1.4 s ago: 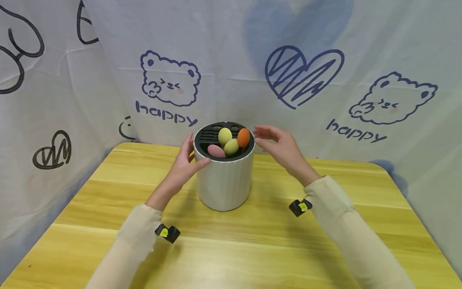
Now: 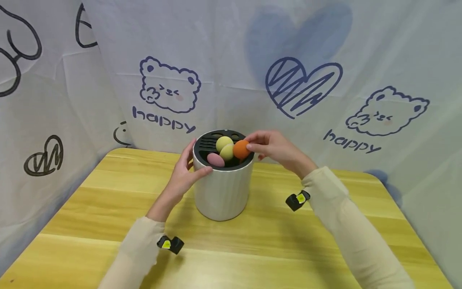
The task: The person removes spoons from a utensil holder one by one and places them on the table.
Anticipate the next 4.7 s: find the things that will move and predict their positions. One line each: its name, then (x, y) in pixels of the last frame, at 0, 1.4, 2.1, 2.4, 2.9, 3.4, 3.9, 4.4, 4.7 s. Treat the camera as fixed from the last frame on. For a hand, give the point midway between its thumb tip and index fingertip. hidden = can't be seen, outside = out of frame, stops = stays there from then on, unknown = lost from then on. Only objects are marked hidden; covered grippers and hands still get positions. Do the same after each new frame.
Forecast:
orange plastic spoon: (242, 150) (244, 139) (247, 129) (254, 116) (260, 97) (263, 100) (268, 122) (268, 141) (269, 151)
right hand: (243, 145) (245, 134) (245, 130) (252, 116) (256, 98) (257, 101) (262, 123) (263, 141) (264, 150)

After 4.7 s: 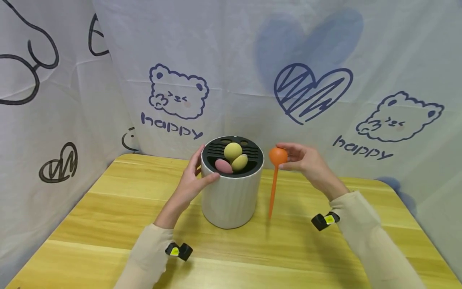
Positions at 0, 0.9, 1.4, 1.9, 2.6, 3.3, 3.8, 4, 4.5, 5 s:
orange plastic spoon: (278, 157) (278, 177) (275, 186) (271, 192) (269, 201) stops
right hand: (273, 156) (275, 175) (273, 182) (269, 188) (267, 196) (266, 198) (267, 199) (268, 198) (274, 190) (277, 180)

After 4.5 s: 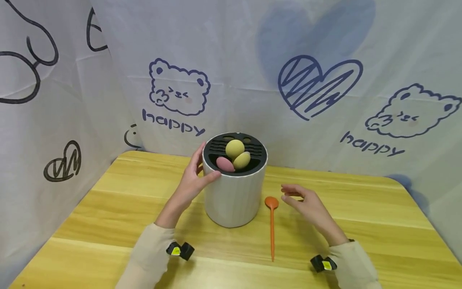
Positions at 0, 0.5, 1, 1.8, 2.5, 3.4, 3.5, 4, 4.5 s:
right hand: (278, 188) (281, 179) (278, 178) (266, 165) (249, 151) (245, 158) (245, 158) (239, 157) (242, 150)

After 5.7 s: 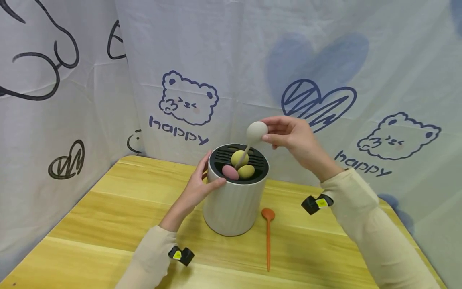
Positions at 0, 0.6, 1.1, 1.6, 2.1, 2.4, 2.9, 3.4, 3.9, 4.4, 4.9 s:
white plastic spoon: (256, 132) (273, 108) (283, 106) (280, 136) (272, 163) (273, 171) (275, 184) (279, 195) (282, 198) (286, 204) (286, 207)
right hand: (259, 132) (273, 108) (283, 105) (276, 137) (269, 163) (270, 172) (272, 183) (275, 193) (279, 197) (281, 201) (282, 203)

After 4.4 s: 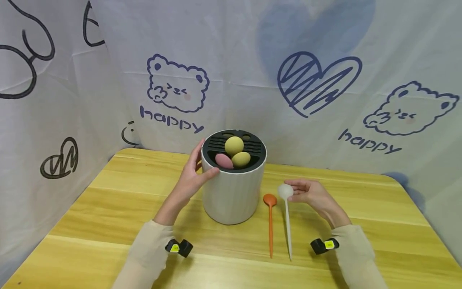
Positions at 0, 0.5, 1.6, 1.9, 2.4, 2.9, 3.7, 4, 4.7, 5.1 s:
white plastic spoon: (285, 192) (286, 194) (286, 202) stops
right hand: (282, 188) (283, 190) (281, 196) (281, 197) (280, 196) (284, 190) (279, 179) (271, 180) (265, 156) (255, 147)

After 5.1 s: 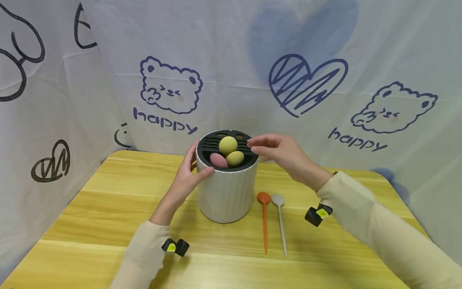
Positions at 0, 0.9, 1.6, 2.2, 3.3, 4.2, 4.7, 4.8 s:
yellow plastic spoon: (235, 158) (234, 160) (235, 157) (238, 144) (243, 126) (251, 109) (266, 92) (269, 91)
right hand: (248, 146) (237, 156) (238, 155) (240, 141) (245, 121) (253, 107) (267, 93) (268, 93)

